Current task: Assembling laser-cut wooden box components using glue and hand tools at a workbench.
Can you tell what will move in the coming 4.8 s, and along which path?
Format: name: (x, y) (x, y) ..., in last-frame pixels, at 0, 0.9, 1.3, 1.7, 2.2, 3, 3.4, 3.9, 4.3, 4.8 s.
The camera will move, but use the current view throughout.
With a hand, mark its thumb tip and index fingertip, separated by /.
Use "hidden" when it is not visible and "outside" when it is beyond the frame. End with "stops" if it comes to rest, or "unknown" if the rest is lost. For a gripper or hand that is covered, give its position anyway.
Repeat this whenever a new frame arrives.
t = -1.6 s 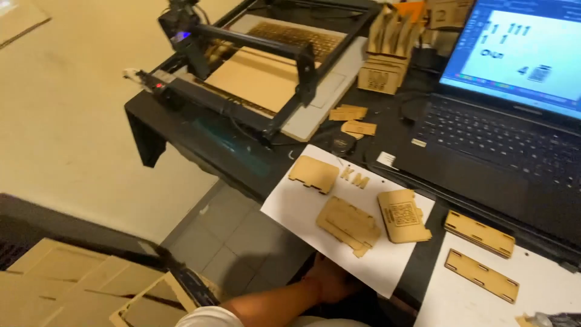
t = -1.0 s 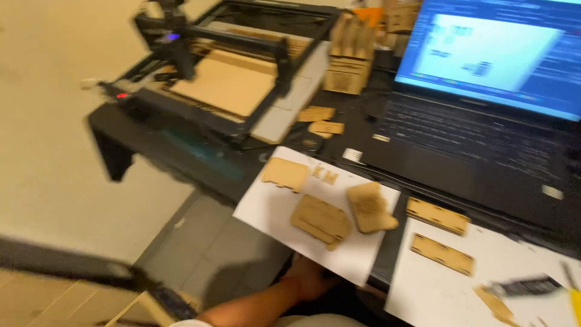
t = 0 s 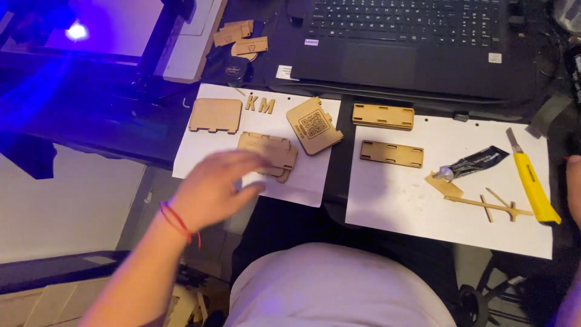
slotted wooden strip: (270, 160) (276, 160) (393, 198) (400, 201) (385, 211) (402, 194) (432, 189) (440, 194) (448, 209) (454, 229)
dark sandpaper strip: (546, 115) (546, 115) (546, 115) (546, 115) (546, 115) (545, 126) outside (476, 234) (479, 228) (492, 199)
left hand: (263, 190)/(269, 171) (279, 177)/(283, 151) (388, 211)/(395, 184) (395, 213)/(390, 198) (382, 225)/(380, 204) (403, 187)/(398, 193) (431, 179)/(442, 184) (440, 185)/(451, 190) (451, 206)/(450, 214) (454, 238)/(429, 238)
right hand: (575, 153)/(565, 169) outside (430, 224)/(455, 172) (430, 221)/(422, 182) (420, 230)/(411, 194) (544, 143)/(556, 122) (576, 164)/(580, 163) (475, 291)/(481, 293) (491, 281)/(501, 292) (518, 252)/(531, 267)

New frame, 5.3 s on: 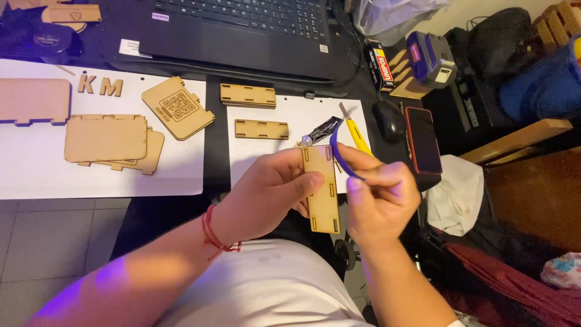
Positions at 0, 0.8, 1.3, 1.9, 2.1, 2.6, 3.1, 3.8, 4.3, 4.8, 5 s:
slotted wooden strip: (321, 189) (296, 146) (307, 146) (310, 151) (287, 138) (318, 163) (304, 182) (299, 199) (301, 193) (316, 182) (280, 187)
dark sandpaper strip: (337, 153) (352, 198) (316, 179) (322, 174) (399, 157) (340, 189) (351, 128) (328, 162) (330, 164) (333, 180) (372, 98)
left hand: (321, 177)/(322, 183) (292, 133)/(299, 137) (300, 139)/(304, 137) (301, 151)/(285, 166) (275, 132)/(278, 142) (308, 162)/(302, 166) (298, 161)/(305, 195) (308, 167)/(294, 220) (309, 165)/(299, 200) (300, 216)/(316, 165) (283, 203)/(274, 203)
right hand: (354, 179)/(365, 183) (372, 219)/(378, 223) (348, 192)/(347, 184) (352, 184)/(344, 174) (419, 188)/(416, 168) (355, 196)/(366, 193) (359, 169)/(357, 169) (317, 213)/(320, 197) (308, 231)/(307, 217) (313, 204)/(318, 212) (389, 95)/(381, 102)

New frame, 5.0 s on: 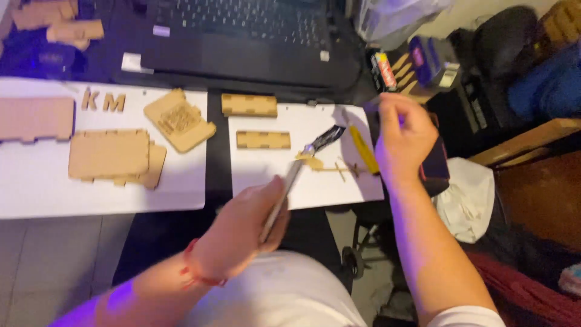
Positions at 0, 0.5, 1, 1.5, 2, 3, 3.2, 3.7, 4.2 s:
slotted wooden strip: (281, 200) (266, 186) (280, 168) (254, 171) (269, 170) (265, 165) (266, 161) (262, 178) (284, 159)
dark sandpaper strip: (373, 105) (370, 79) (368, 86) stops
left hand: (284, 216)/(275, 216) (265, 173)/(272, 195) (283, 174)/(279, 181) (255, 174)/(254, 160) (266, 177)/(263, 163) (266, 177)/(270, 152) (266, 172)/(266, 150) (260, 192)/(260, 164) (278, 172)/(284, 142)
right hand: (390, 102)/(382, 109) (376, 83)/(371, 73) (294, 171)/(290, 161) (388, 137)/(387, 127) (288, 170)/(274, 155) (287, 161)/(274, 151) (282, 161)/(275, 156) (413, 10)/(425, 1) (307, 158)/(298, 146)

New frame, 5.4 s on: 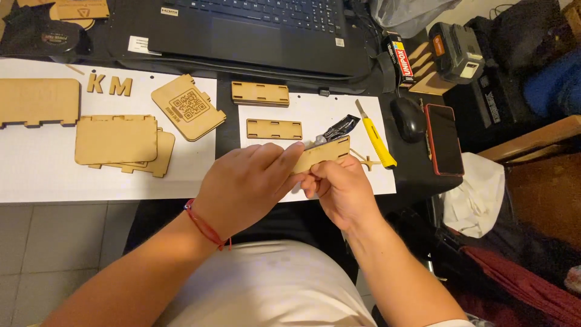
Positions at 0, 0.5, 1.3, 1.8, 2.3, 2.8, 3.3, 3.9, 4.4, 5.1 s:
slotted wooden strip: (318, 156) (313, 152) (314, 151) (292, 150) (295, 146) (314, 156) (322, 158) (317, 164) (304, 178) (276, 172)
left hand: (295, 172)/(297, 149) (294, 175)/(296, 145) (298, 175)/(294, 146) (277, 177)/(272, 143) (279, 170)/(274, 140) (299, 175)/(294, 149) (304, 181)/(302, 150) (295, 179)/(300, 157) (286, 196)/(286, 163) (260, 190)/(262, 161)
right hand: (312, 169)/(309, 166) (313, 166)/(312, 162) (320, 160)/(321, 156) (417, 67)/(409, 85) (350, 120)/(329, 111) (310, 156)/(309, 142) (312, 161)/(316, 151) (311, 161)/(316, 160) (312, 176)/(302, 180) (429, 156)/(431, 153)

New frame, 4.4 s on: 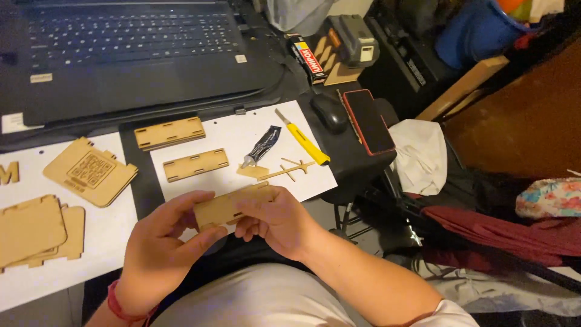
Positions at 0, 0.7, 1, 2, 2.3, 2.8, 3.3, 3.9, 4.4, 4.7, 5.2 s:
slotted wooden strip: (233, 206) (205, 209) (206, 208) (205, 207) (205, 208) (200, 208) (199, 208) (198, 207) (186, 210) (185, 211) (187, 207)
thin black paintbrush: (349, 116) (349, 116) (346, 113) (363, 106) (277, 174) (244, 175) (244, 177) (247, 173) (219, 193) (217, 195) (226, 180)
left hand: (220, 231)/(210, 197) (194, 233)/(187, 203) (195, 233)/(188, 202) (195, 227)/(182, 208) (196, 227)/(185, 206) (196, 227)/(182, 205) (196, 228)/(182, 204) (193, 229)/(182, 198) (191, 223)/(181, 199) (192, 223)/(180, 202) (191, 225)/(178, 190)
right hand: (240, 202)/(234, 208) (357, 142)/(359, 137) (341, 133)/(344, 130) (363, 138)/(361, 142) (242, 193)/(243, 190) (212, 196)/(215, 193) (213, 196)/(214, 195) (217, 190)/(218, 192) (184, 213)/(186, 212) (184, 215)/(183, 215) (189, 202)/(192, 202)

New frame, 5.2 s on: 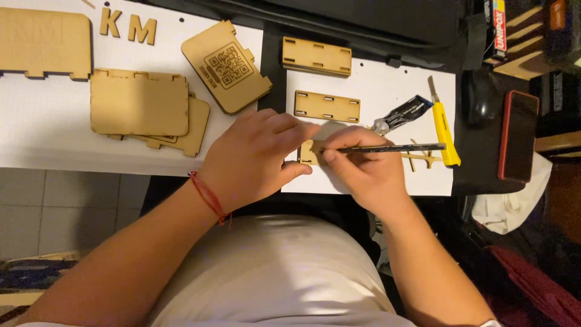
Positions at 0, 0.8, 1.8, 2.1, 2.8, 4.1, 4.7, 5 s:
slotted wooden strip: (312, 153) (312, 154) (326, 106) (313, 92) (295, 79) (270, 120) (340, 135) (359, 162)
thin black paintbrush: (385, 149) (374, 135) (341, 181) (315, 159) (292, 163) outside (446, 128) (437, 149)
left hand: (305, 171)/(314, 131) (304, 172)/(312, 127) (297, 126)/(301, 118) (275, 114)/(285, 118) (258, 100)/(269, 118) (251, 132)/(245, 144) (306, 138)/(302, 156) (325, 148)/(326, 167)
right hand: (325, 152)/(326, 152) (320, 141)/(322, 143) (351, 166)/(341, 154) (327, 155)/(324, 152) (305, 169)/(307, 161) outside (421, 139)/(409, 122) (405, 157)/(399, 166)

